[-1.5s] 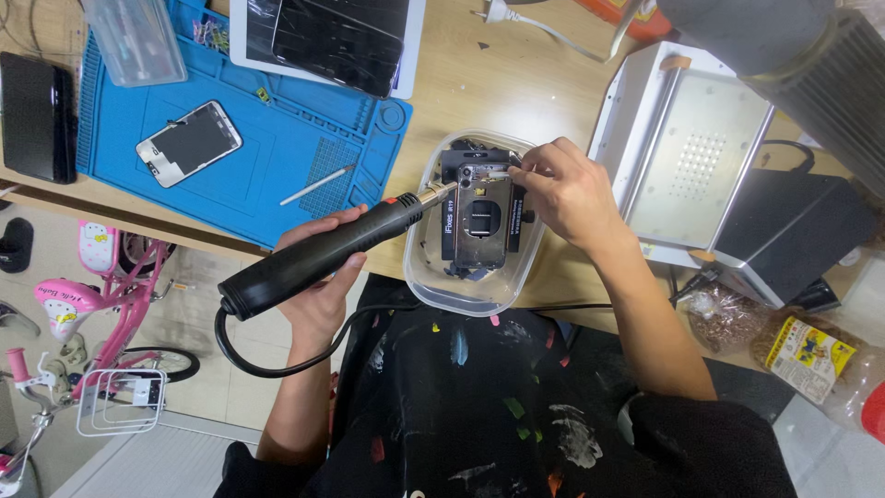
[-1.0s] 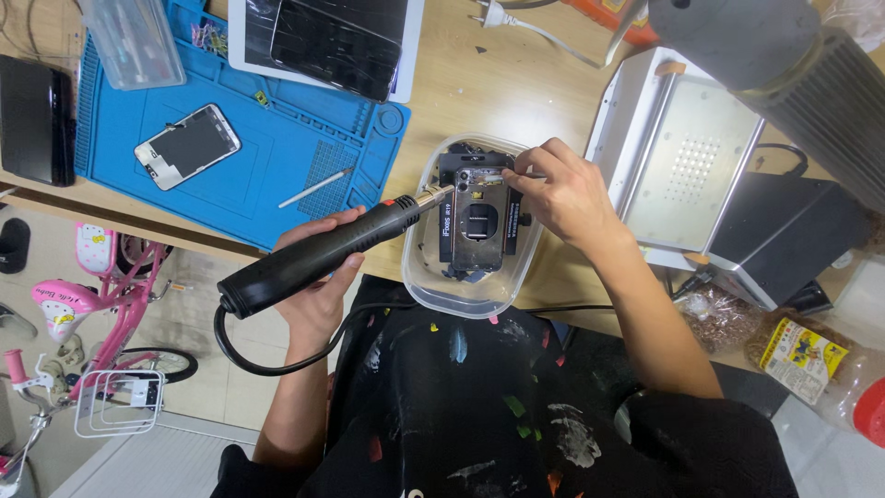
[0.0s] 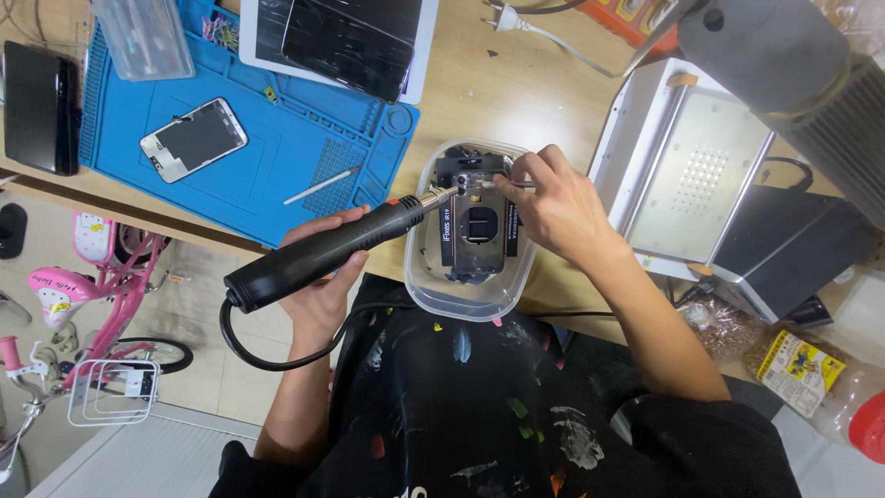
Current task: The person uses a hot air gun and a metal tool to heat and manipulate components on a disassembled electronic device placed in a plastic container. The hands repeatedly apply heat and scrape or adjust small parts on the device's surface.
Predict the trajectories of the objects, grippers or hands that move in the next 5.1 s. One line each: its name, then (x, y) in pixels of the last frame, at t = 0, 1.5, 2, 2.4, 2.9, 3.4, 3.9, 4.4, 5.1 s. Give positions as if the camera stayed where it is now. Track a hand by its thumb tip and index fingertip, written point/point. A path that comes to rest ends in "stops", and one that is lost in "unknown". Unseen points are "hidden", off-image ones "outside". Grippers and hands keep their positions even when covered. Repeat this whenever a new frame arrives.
thin metal scraping tool: (513, 184) (504, 182) (510, 183) (505, 183) (502, 183) (503, 177) (506, 178) (504, 179) (494, 179)
right hand: (523, 198)/(495, 179) (514, 189)/(503, 180) (515, 197)/(496, 182) (520, 193)/(503, 186) (518, 198)/(491, 183) (506, 185)/(505, 180) (508, 187)/(503, 179) (507, 187)/(502, 180) (498, 185)/(489, 178)

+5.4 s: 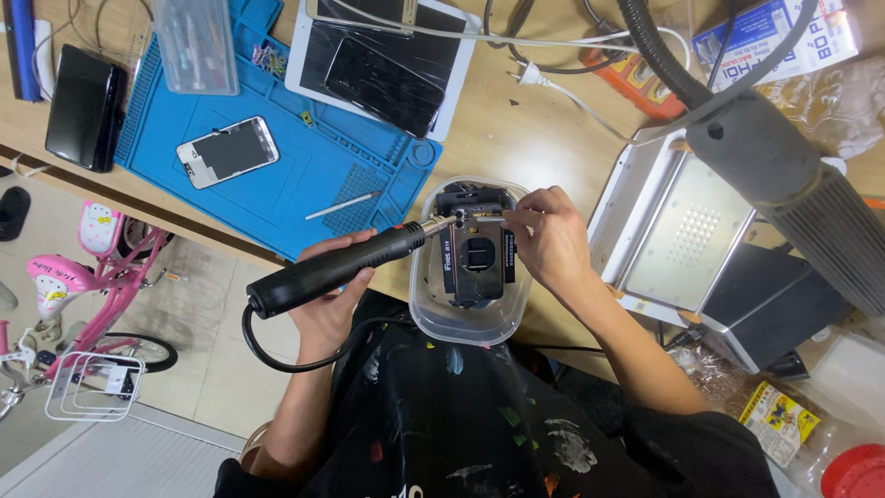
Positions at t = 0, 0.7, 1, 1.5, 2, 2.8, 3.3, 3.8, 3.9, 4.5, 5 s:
black hot air gun: (342, 266) (336, 268) (335, 268) (332, 268) (330, 268) (326, 268) (323, 273) stops
thin metal scraping tool: (506, 219) (502, 219) (501, 217) (494, 216) (491, 213) stops
left hand: (372, 268)/(348, 240) (366, 269)/(341, 242) (365, 269)/(340, 243) (361, 268)/(338, 243) (359, 266)/(333, 240) (355, 268)/(330, 244) (353, 272)/(328, 249) (349, 270)/(324, 247) stops
right hand: (511, 222)/(506, 216) (504, 223)/(499, 215) (504, 221)/(498, 220) (500, 222)/(491, 218) (503, 219)/(489, 215) (513, 218)/(485, 203) (512, 216)/(483, 204) stops

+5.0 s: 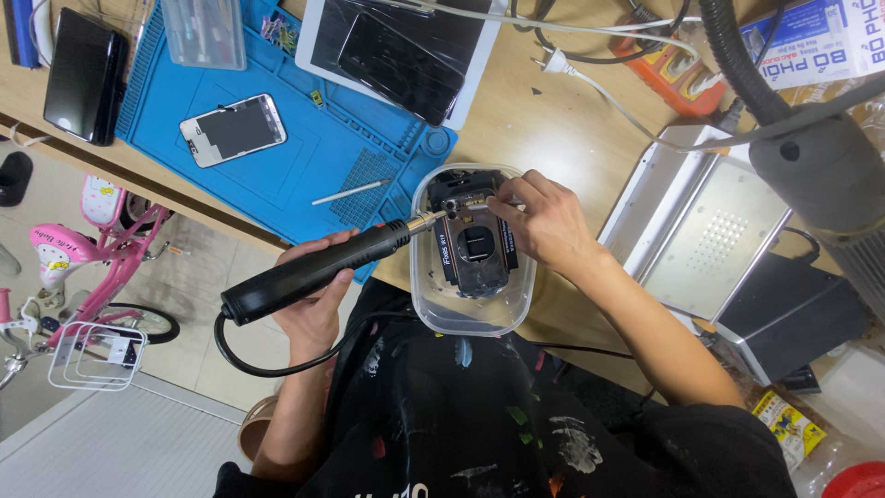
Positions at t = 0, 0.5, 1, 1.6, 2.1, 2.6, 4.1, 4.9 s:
right hand: (511, 215)/(489, 203) (506, 216)/(490, 207) (494, 218)/(484, 205) (510, 217)/(493, 206) (510, 213)/(493, 205) (509, 212)/(492, 201) (525, 218)/(499, 206) (524, 217)/(496, 201)

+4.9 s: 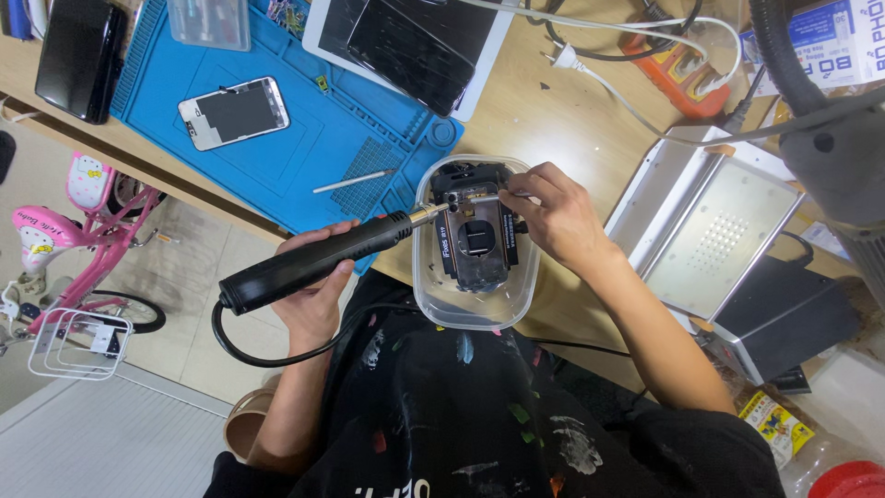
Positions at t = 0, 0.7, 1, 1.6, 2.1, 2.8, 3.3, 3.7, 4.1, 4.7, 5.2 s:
right hand: (531, 211)/(504, 194) (516, 204)/(506, 195) (517, 204)/(507, 197) (515, 202)/(509, 195) (525, 205)/(504, 192) (524, 205)/(497, 195) (509, 200)/(507, 189) (519, 205)/(504, 197) (507, 202)/(505, 192) (505, 201)/(503, 192) (521, 207)/(500, 195)

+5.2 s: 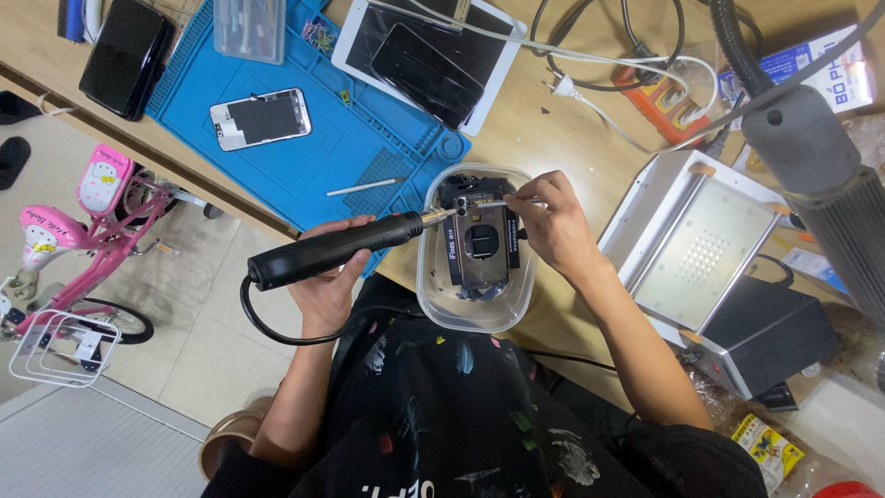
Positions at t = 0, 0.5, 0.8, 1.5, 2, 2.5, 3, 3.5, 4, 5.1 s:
left hand: (368, 249)/(346, 223) (369, 252)/(346, 227) (368, 254)/(345, 230) (363, 255)/(338, 232) (366, 257)/(340, 232) (367, 257)/(341, 233) (368, 258)/(343, 234) (367, 258)/(341, 232) (372, 257)/(347, 230) (387, 255)/(363, 226)
right hand: (525, 213)/(507, 200) (527, 210)/(509, 200) (523, 208)/(504, 196) (508, 213)/(500, 204) (512, 209)/(508, 203) (523, 205)/(505, 192) (513, 202)/(509, 189) (512, 201)/(508, 193) (512, 204)/(503, 194) (527, 199)/(531, 190)

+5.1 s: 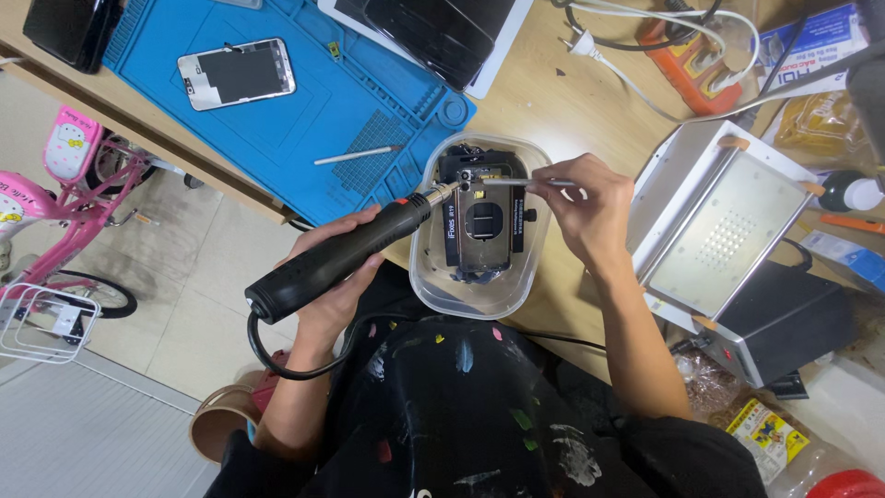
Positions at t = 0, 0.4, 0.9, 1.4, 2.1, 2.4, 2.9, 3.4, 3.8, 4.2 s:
right hand: (536, 187)/(541, 178) (540, 172)/(579, 146) (551, 177)/(590, 155) (554, 179)/(582, 164) (544, 183)/(572, 167) (545, 183)/(573, 169) (550, 182)/(575, 169) (549, 179)/(573, 167) (557, 181)/(581, 166) (560, 178)/(580, 167)

